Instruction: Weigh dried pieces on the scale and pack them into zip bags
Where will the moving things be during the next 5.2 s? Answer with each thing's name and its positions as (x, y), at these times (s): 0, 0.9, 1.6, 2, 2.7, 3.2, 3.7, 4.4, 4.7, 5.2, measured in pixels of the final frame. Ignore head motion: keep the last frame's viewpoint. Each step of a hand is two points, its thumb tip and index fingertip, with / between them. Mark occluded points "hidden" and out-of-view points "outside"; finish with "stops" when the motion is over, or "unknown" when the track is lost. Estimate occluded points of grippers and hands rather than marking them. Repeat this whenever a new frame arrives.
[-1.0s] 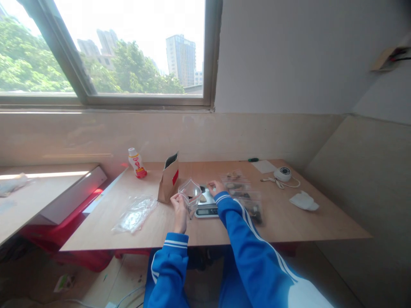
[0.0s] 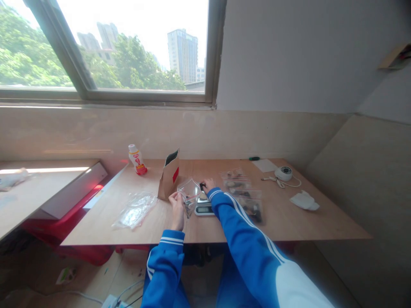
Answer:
clear zip bag with red seal: (188, 197) (187, 198) (192, 201) (198, 208) (202, 218) (205, 218) (206, 213) (206, 199) (206, 202) (213, 205)
left hand: (179, 193)/(179, 194) (179, 194)/(179, 196) (182, 195)/(181, 196) (203, 201)/(200, 200) (210, 243)/(207, 229) (212, 239)/(209, 227) (201, 222)/(197, 210) (196, 198)/(197, 193) (190, 194)/(192, 191) (198, 198)/(201, 199)
right hand: (205, 186)/(202, 184) (200, 198)/(198, 193) (205, 181)/(202, 178) (204, 186)/(196, 188) (210, 183)/(198, 189) (214, 186)/(202, 190) (214, 200)/(206, 192) (219, 199)/(214, 191) (225, 193)/(220, 191) (232, 188)/(230, 189)

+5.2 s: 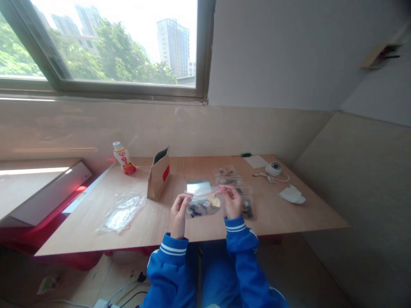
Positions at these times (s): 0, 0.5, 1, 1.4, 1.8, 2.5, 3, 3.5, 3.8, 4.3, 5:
clear zip bag with red seal: (204, 204) (208, 204) (211, 209) (206, 210) (206, 207) (207, 211) (205, 209) (204, 212) (203, 215) (205, 219) (203, 218)
left hand: (188, 197)/(191, 198) (190, 196)/(195, 198) (192, 197)/(196, 197) (186, 200)/(187, 200) (186, 198)/(185, 199) (192, 203)/(192, 202) (190, 201)/(189, 202) (192, 204)/(190, 199) (195, 206)/(194, 205) (195, 208)/(194, 207) (196, 210)/(196, 207)
right hand: (223, 186)/(221, 187) (227, 190)/(224, 185) (233, 194)/(228, 195) (229, 193)/(228, 194) (230, 195)/(229, 197) (226, 197)/(225, 197) (225, 197)/(224, 198) (220, 198)/(220, 196) (217, 199)/(215, 200) (218, 201)/(217, 203) (214, 204)/(210, 205)

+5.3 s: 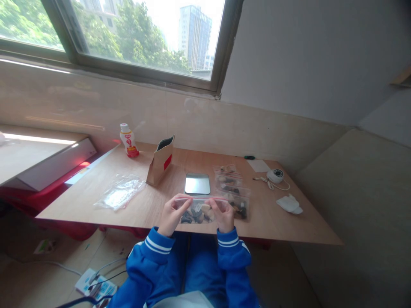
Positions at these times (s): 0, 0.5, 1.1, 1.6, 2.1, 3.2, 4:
clear zip bag with red seal: (198, 211) (198, 211) (197, 211) (197, 211) (195, 211) (231, 214) (233, 194)
left hand: (192, 200)/(192, 201) (195, 204)/(195, 196) (195, 201)/(195, 201) (198, 203)/(198, 200) (197, 201)/(197, 201) (173, 195)/(179, 201) (163, 178)/(150, 169)
right hand: (210, 198)/(207, 201) (212, 199)/(207, 195) (205, 201)/(203, 201) (205, 202)/(206, 195) (199, 199)/(206, 195) (250, 200)/(260, 201) (221, 193)/(228, 187)

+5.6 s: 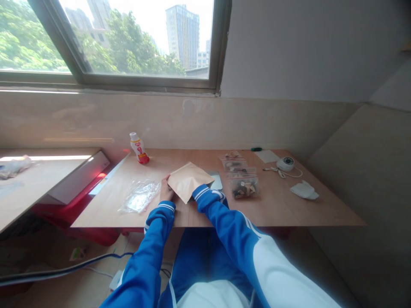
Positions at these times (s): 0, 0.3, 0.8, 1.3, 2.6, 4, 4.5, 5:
brown paper pouch with red label: (189, 181) (188, 180) (186, 178) (185, 174) (182, 168) (189, 181) (190, 182) (188, 180)
handful of dark and brown dried pieces: hidden hidden hidden (200, 167) (211, 173) stops

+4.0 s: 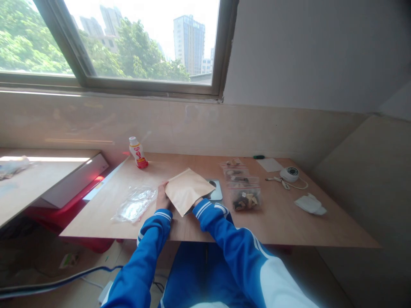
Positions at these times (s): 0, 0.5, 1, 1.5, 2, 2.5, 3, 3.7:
brown paper pouch with red label: (187, 190) (188, 191) (187, 188) (184, 184) (185, 180) (181, 173) stops
dark dried slices: hidden hidden hidden hidden (199, 179) (217, 188) (216, 185) (216, 184)

